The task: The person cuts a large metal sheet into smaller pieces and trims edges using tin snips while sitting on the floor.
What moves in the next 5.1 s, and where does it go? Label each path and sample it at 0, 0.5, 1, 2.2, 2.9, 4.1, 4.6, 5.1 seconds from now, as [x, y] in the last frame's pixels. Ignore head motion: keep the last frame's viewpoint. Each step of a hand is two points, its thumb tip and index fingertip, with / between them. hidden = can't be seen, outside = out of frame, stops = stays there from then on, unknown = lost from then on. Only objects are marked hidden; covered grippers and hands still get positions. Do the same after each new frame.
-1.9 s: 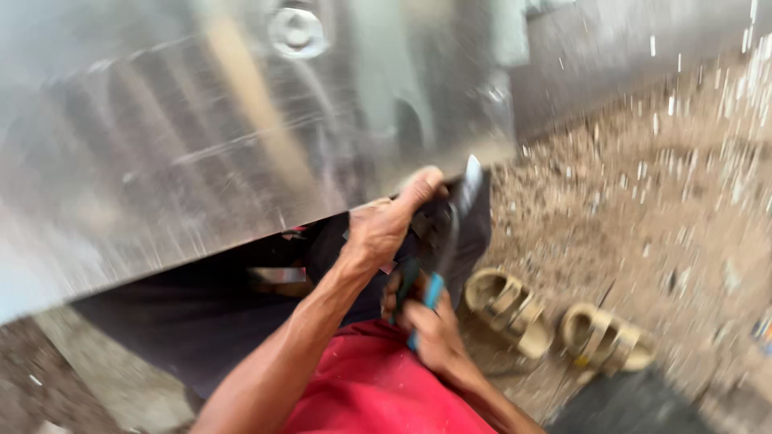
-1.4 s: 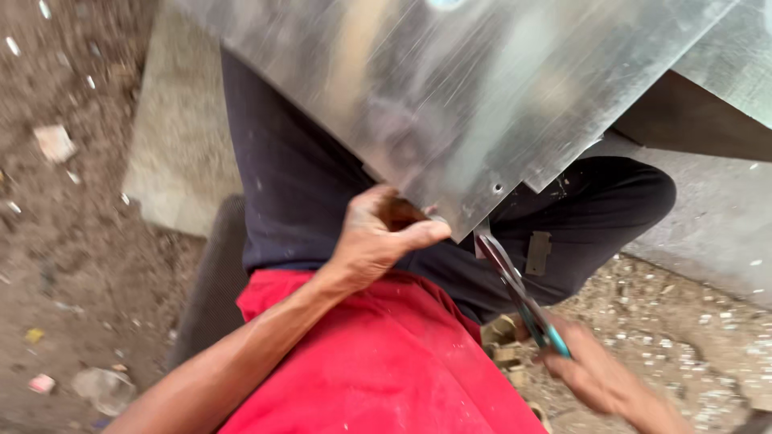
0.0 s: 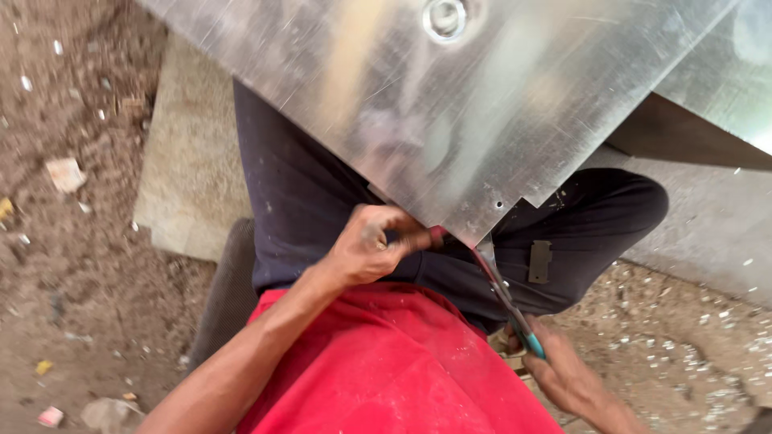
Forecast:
large metal sheet with notched corners: [446, 84] [494, 89] [529, 95] [535, 104] [503, 93] [463, 66] [267, 58] [219, 62]
tin snips with teal handles: [507, 301] [584, 298] [602, 296] [612, 252] [619, 253] [732, 319] [476, 227] [292, 159]
narrow metal offcut strip: [381, 197] [474, 243] stops
left hand: [427, 241]/[428, 225] [567, 227]/[567, 222] [513, 179]/[514, 159] [521, 181]/[524, 176] [587, 209]/[577, 197] [327, 133]/[350, 129] [294, 127]/[304, 124] [290, 132]/[321, 132]
right hand: [530, 354]/[518, 320] [504, 342]/[492, 316] [514, 329]/[504, 322] [584, 321]/[579, 323] [510, 284]/[504, 278] [671, 326]/[662, 299] [513, 279]/[500, 271] [442, 251]/[430, 230]

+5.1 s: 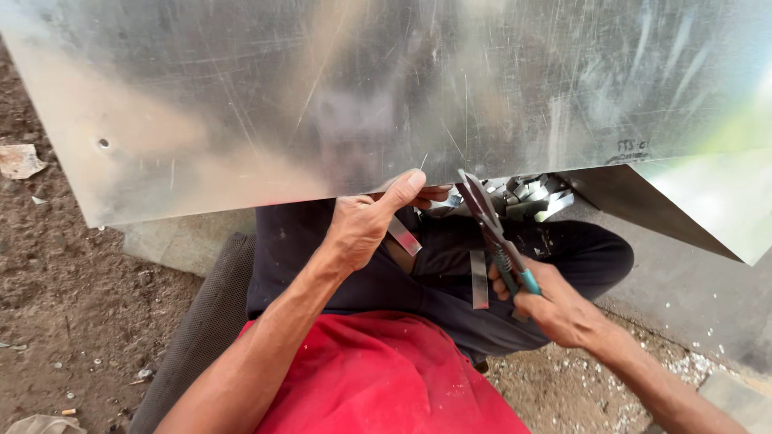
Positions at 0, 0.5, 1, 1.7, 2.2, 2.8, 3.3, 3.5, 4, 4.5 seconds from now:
large metal sheet with notched corners: [350, 96] [362, 102] [426, 117] [450, 122] [426, 117] [442, 120] [456, 113] [528, 119] stops
tin snips with teal handles: [497, 239] [534, 227] [636, 262] [650, 246] [604, 401] stops
small dark notched marking gauge: [546, 302] [546, 302] [546, 302] [546, 302] [546, 302] [546, 302] [510, 294] [530, 290] [570, 253] hidden
narrow metal offcut strip: [479, 278] [479, 278] [479, 278] [479, 278] [479, 278] [434, 198] hidden hidden hidden hidden
left hand: [416, 181]/[432, 180] [430, 188]/[442, 185] [540, 211]/[538, 201] [590, 182]/[583, 190] [597, 200]/[559, 206] [321, 201]/[273, 170] [356, 238]/[347, 241] [485, 253]/[474, 265] [533, 263]/[522, 257] [535, 265]/[520, 255]
right hand: [523, 305]/[500, 280] [548, 286]/[550, 283] [532, 322]/[517, 299] [593, 319]/[596, 315] [537, 339]/[546, 337] [492, 254]/[493, 243] [556, 292]/[572, 291] [566, 300]/[575, 297] [630, 281]/[638, 272] [649, 321]/[631, 298]

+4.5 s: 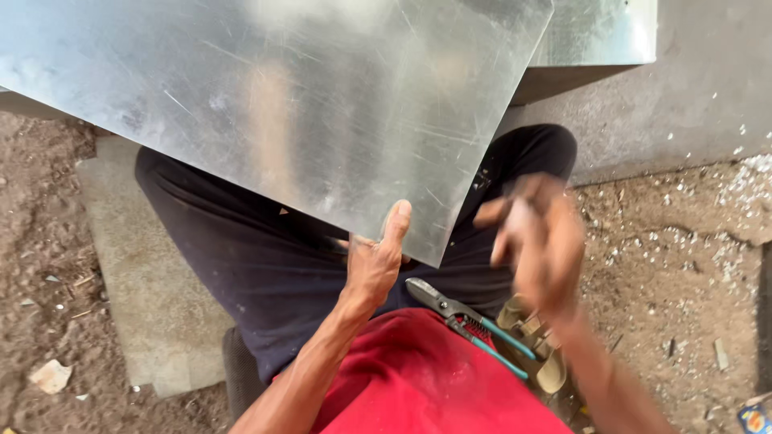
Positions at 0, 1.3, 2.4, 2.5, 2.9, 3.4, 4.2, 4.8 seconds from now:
large metal sheet with notched corners: [302, 102] [389, 99] [404, 122] [388, 123] [262, 112] [236, 126] [272, 111] [283, 103]
tin snips with teal handles: [464, 321] [530, 329] [499, 312] [494, 305] [386, 272] [330, 274] [363, 256] [375, 240]
left hand: [401, 212]/[399, 208] [508, 204]/[507, 208] [505, 212]/[486, 203] [422, 213]/[407, 193] [261, 253]/[268, 259] [236, 256]/[246, 258] [293, 250]/[294, 255] [310, 242]/[305, 249]
right hand: [501, 200]/[484, 188] [515, 364]/[509, 352] [502, 356]/[491, 349] [511, 346]/[499, 338] [440, 323]/[417, 300] [381, 332]/[362, 285] [410, 299]/[409, 284] [425, 280]/[422, 272]

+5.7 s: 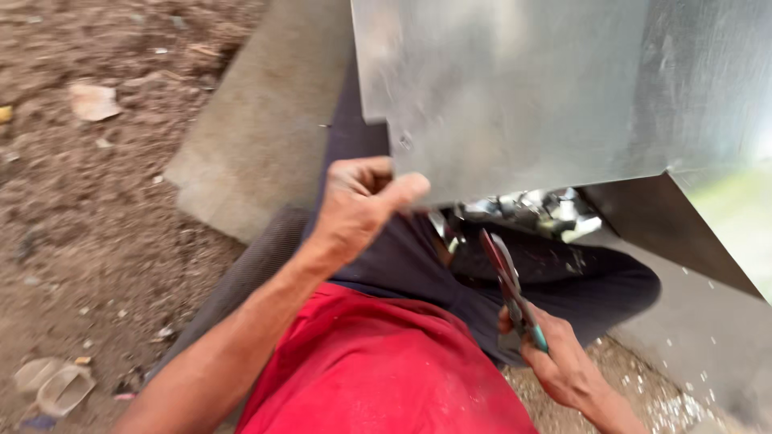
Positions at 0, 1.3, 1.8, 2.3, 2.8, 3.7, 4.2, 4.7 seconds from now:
large metal sheet with notched corners: [531, 96] [608, 158] [679, 234] [658, 213] [600, 166] [536, 109] [536, 119] [534, 125]
tin snips with teal handles: [513, 292] [565, 364] [579, 370] [586, 360] [523, 331] [544, 256] [555, 250] [506, 262]
left hand: [426, 192]/[425, 198] [613, 303]/[604, 301] [654, 344]/[651, 337] [635, 338]/[627, 334] [551, 260]/[544, 243] [490, 202]/[492, 196] [494, 204]/[490, 192] [510, 212]/[504, 203]
right hand: [525, 347]/[506, 318] [535, 416]/[518, 371] [546, 410]/[543, 374] [546, 391]/[541, 371] [544, 395]/[539, 386] [560, 326]/[541, 296] [586, 306]/[575, 302] [491, 326]/[484, 312]

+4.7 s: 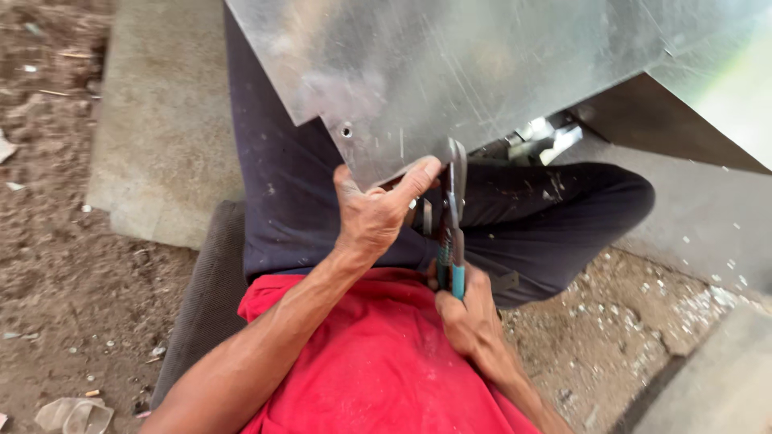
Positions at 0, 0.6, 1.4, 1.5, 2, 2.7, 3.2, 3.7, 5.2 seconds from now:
large metal sheet with notched corners: [440, 72] [445, 70] [506, 85] [500, 88] [491, 85] [479, 68] [503, 24] outside [668, 63]
tin snips with teal handles: [454, 223] [482, 215] [473, 248] [473, 244] [490, 226] [477, 275] [460, 298] [462, 296] [445, 315]
left hand: [432, 174]/[428, 164] [407, 172]/[404, 159] [474, 178]/[470, 173] [474, 178]/[470, 173] [429, 179]/[431, 166] [483, 175]/[471, 185] [474, 191]/[473, 181] [485, 196]/[471, 193] [359, 52]/[367, 75]
right hand: [448, 292]/[441, 279] [509, 275]/[495, 256] [463, 318]/[453, 287] [464, 315]/[455, 286] [504, 285]/[487, 265] [489, 325]/[483, 319] [465, 338]/[466, 315] [478, 308]/[484, 286] [530, 269]/[519, 254]

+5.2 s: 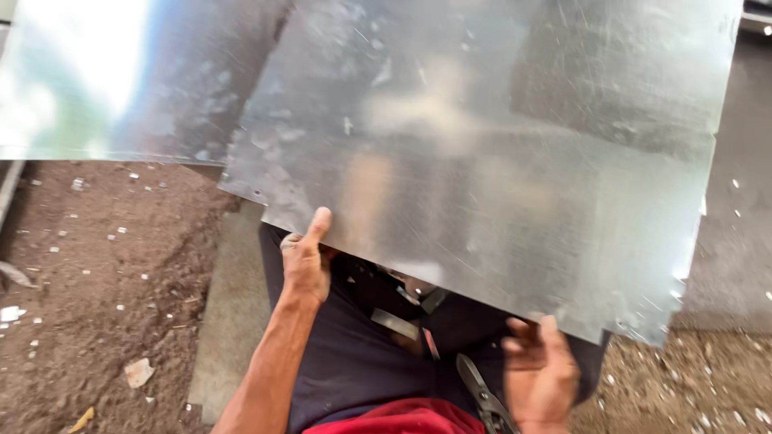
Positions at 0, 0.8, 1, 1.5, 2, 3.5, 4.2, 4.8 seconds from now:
large metal sheet with notched corners: [489, 151] outside outside hidden hidden hidden hidden hidden
small dark notched marking gauge: [522, 356] [522, 356] [522, 356] [522, 356] [522, 356] [670, 358] [677, 335] [608, 368]
large metal sheet with printed stamp: [145, 84] [145, 84] [145, 84] [145, 84] [424, 37] [456, 180] [446, 172] [459, 185]
left hand: [324, 222]/[337, 230] [320, 44]/[312, 56] [375, 2]/outside [397, 52]/[382, 8] [453, 275]/[454, 260] [543, 281]/[620, 268] [529, 277]/[607, 264] [560, 298]/[629, 282]
right hand: [548, 329]/[536, 319] [620, 31]/[612, 42] outside/[549, 11] [526, 87]/[544, 60] [658, 196]/[675, 191] [636, 329]/[641, 322] [658, 342]/[668, 332] [626, 367]/[638, 355]

